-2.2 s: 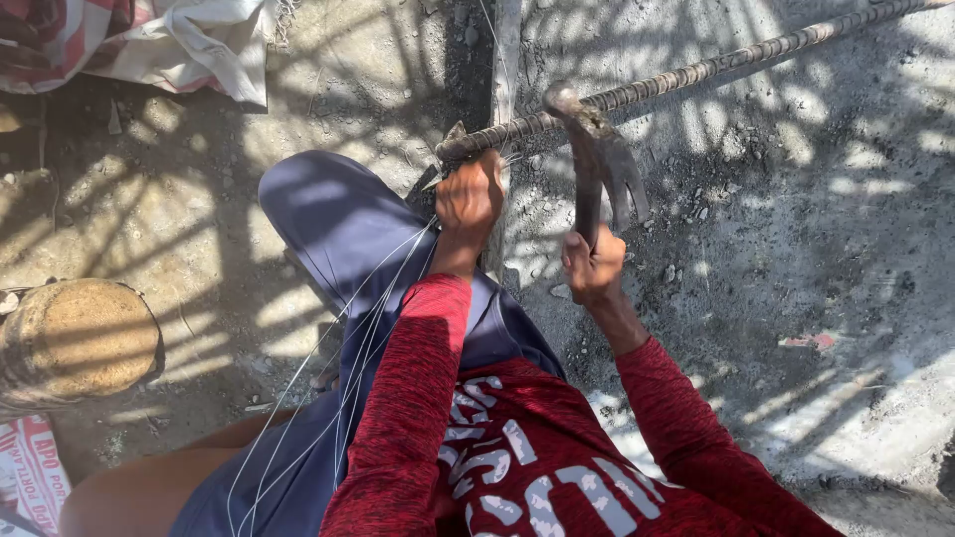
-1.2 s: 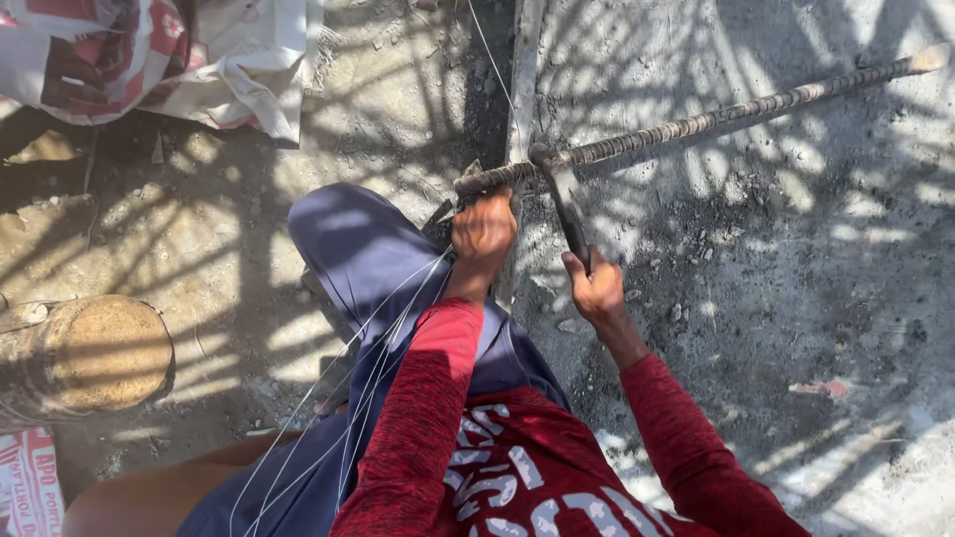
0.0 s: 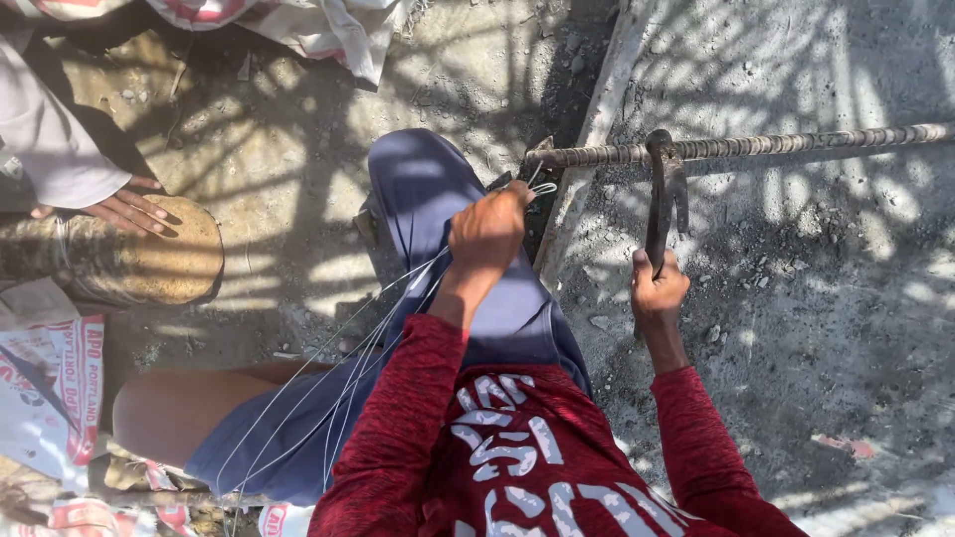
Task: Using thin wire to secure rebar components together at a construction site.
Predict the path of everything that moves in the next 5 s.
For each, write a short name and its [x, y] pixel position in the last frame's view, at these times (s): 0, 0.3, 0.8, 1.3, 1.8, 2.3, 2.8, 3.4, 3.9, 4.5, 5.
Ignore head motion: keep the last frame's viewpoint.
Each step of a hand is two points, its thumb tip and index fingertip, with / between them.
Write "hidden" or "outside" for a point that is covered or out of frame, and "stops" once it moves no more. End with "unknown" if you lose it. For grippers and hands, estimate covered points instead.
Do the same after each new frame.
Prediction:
claw hammer: [661, 201] [630, 177] [655, 192] [411, 352] stops
bundle of thin wire: [380, 313] [168, 310] outside outside outside outside [249, 472] [356, 381] [359, 423] [271, 473] [232, 488]
left hand: [516, 195]/[518, 197] [162, 309]/[165, 295] outside outside outside outside outside [130, 488]/[155, 462] [117, 492]/[140, 469] outside/[106, 535] [117, 520]/[134, 497]
right hand: [636, 250]/[638, 265] [621, 221]/[635, 235] [657, 201]/[671, 210] [483, 161]/[485, 166] [165, 401]/[205, 382] [97, 328]/[68, 287] [347, 223]/[323, 202] [648, 176]/[628, 160] [710, 191]/[668, 202] [317, 430]/[321, 422] [270, 427]/[264, 412]

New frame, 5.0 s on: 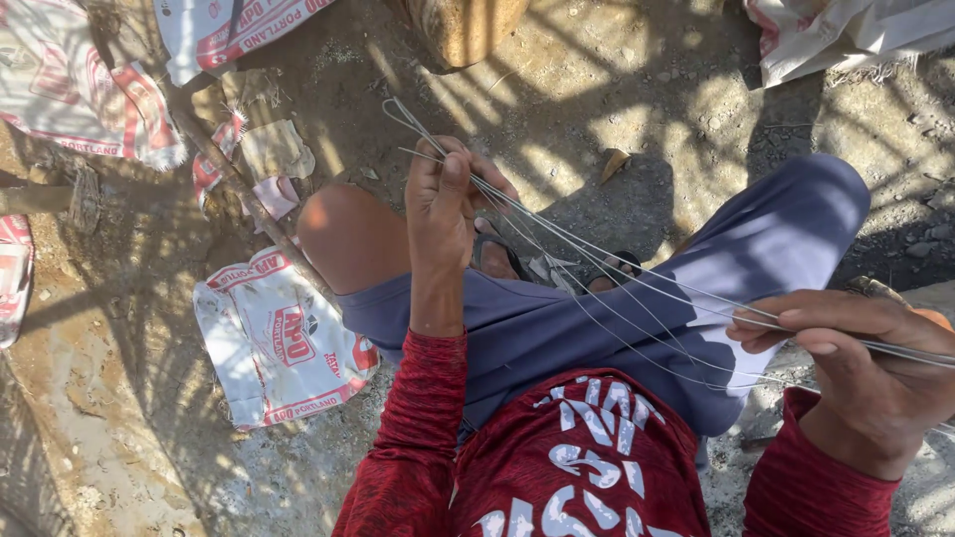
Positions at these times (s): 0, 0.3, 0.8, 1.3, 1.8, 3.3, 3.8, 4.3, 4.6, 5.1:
bundle of thin wire: [642, 286] [623, 297] [596, 295] [625, 278] [633, 268] [628, 242] [619, 249] [609, 266] [618, 265] [647, 267]
left hand: [450, 156]/[464, 154] [445, 152]/[463, 159] [414, 136]/[432, 138] [416, 124]/[438, 125] [429, 125]/[449, 125] [462, 125]/[477, 134] [465, 125]/[477, 136] [474, 123]/[487, 140] [482, 119]/[494, 134] [486, 122]/[505, 138]
right hand: [815, 322]/[795, 297] [747, 377]/[741, 350] [633, 376]/[623, 341] [604, 368]/[594, 335] [597, 266]/[599, 231] [647, 240]/[637, 223] [627, 253]/[613, 243] [592, 290]/[600, 269] [616, 281]/[621, 266] [663, 281]/[667, 252]

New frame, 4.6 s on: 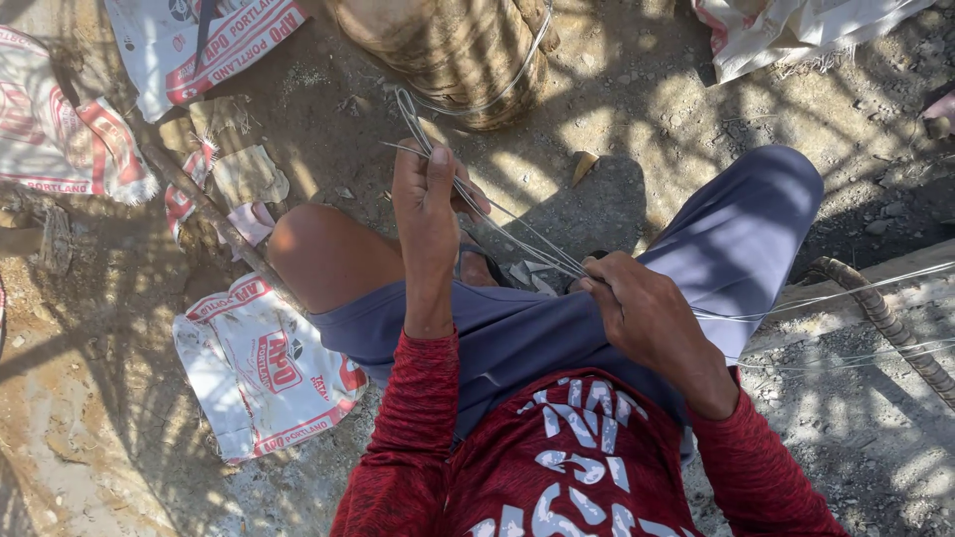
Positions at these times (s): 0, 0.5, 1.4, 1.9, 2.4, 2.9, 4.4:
bundle of thin wire: [582, 272] [609, 270] [633, 234] [568, 248] [550, 235] [554, 226] [563, 238]
left hand: [436, 146]/[451, 159] [441, 149]/[462, 162] [429, 166]/[448, 183] [385, 164]/[410, 175] [390, 165]/[422, 181] [384, 168]/[417, 184] [408, 168]/[431, 180]
right hand: [583, 286]/[586, 272] [625, 282]/[627, 254] [755, 241]/[748, 225] [611, 247]/[593, 216] [481, 223]/[477, 207] [486, 223]/[475, 212] [502, 251]/[490, 233]

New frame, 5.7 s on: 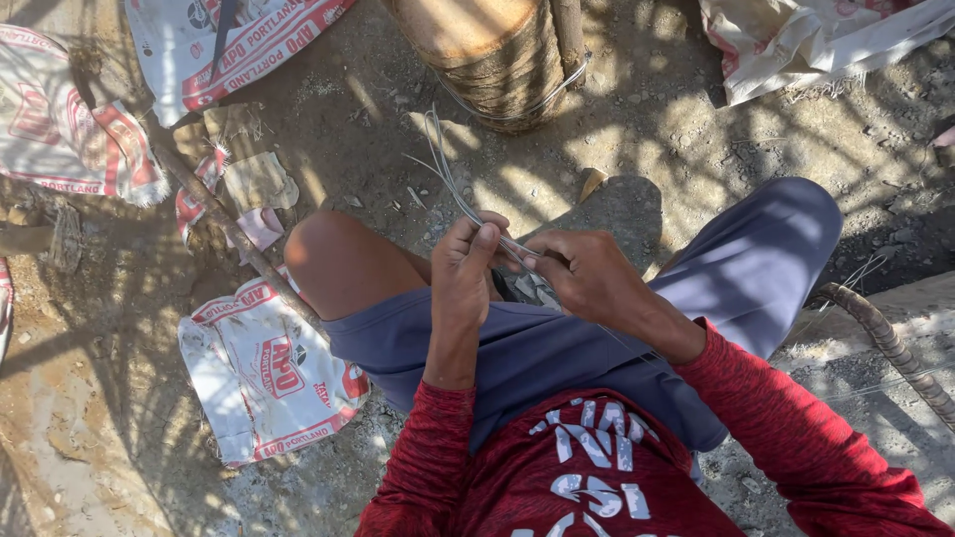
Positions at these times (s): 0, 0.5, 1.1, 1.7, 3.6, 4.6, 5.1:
bundle of thin wire: [545, 268] [570, 295] [555, 267] [559, 270] [531, 317] [539, 280] [547, 258]
left hand: [489, 224]/[505, 221] [473, 216]/[493, 208] [452, 197]/[464, 200] [466, 205]/[488, 203] [245, 159]/[286, 162] [360, 126]/[396, 146] [423, 125]/[419, 127]
right hand: [530, 259]/[522, 255] [569, 269]/[570, 262] [532, 285]/[547, 262] [576, 282]/[568, 275] [853, 351]/[858, 334] [538, 283]/[538, 269] [535, 247]/[538, 233]

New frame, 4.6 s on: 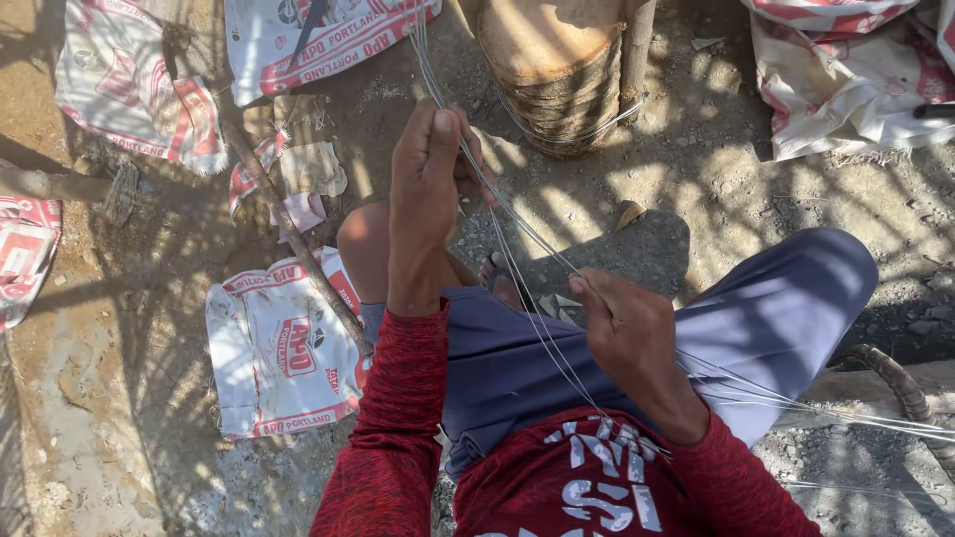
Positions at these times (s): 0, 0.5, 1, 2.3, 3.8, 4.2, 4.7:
bundle of thin wire: [575, 280] [583, 265] [561, 274] [552, 279] [553, 296] [571, 290] [553, 304]
left hand: [438, 110]/[464, 135] [491, 120]/[486, 123] [508, 138]/[492, 130] [517, 145]/[506, 138] [516, 224]/[522, 208] [512, 224]/[525, 207] [527, 222]/[537, 219]
right hand: [572, 286]/[573, 273] [571, 255]/[577, 243] [530, 298]/[539, 267] [528, 298]/[530, 271] [540, 292]/[523, 265] [558, 282]/[556, 263] [565, 280]/[564, 288]

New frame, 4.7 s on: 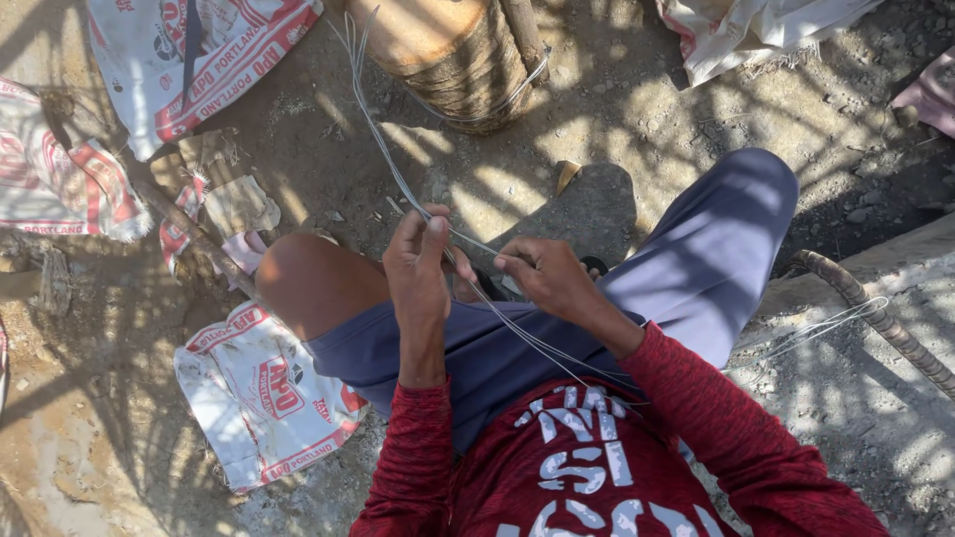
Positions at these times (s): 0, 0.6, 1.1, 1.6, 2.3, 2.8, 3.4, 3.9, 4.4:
bundle of thin wire: [492, 291] [512, 289] [508, 267] [490, 275] [492, 280] [511, 254] [508, 290] [505, 280] [513, 268]
left hand: [437, 219]/[448, 212] [402, 208]/[411, 204] [412, 203]/[425, 205] [403, 213]/[422, 203] [392, 220]/[418, 225] [327, 196]/[338, 203] [368, 187]/[392, 199] [370, 185]/[396, 198] [382, 184]/[411, 198]
right hand: [499, 262]/[502, 270] [493, 319]/[498, 301] [561, 317]/[554, 313] [574, 339]/[545, 325] [618, 320]/[601, 294] [694, 302]/[659, 311] [739, 384]/[703, 357] [722, 360]/[714, 340] unknown

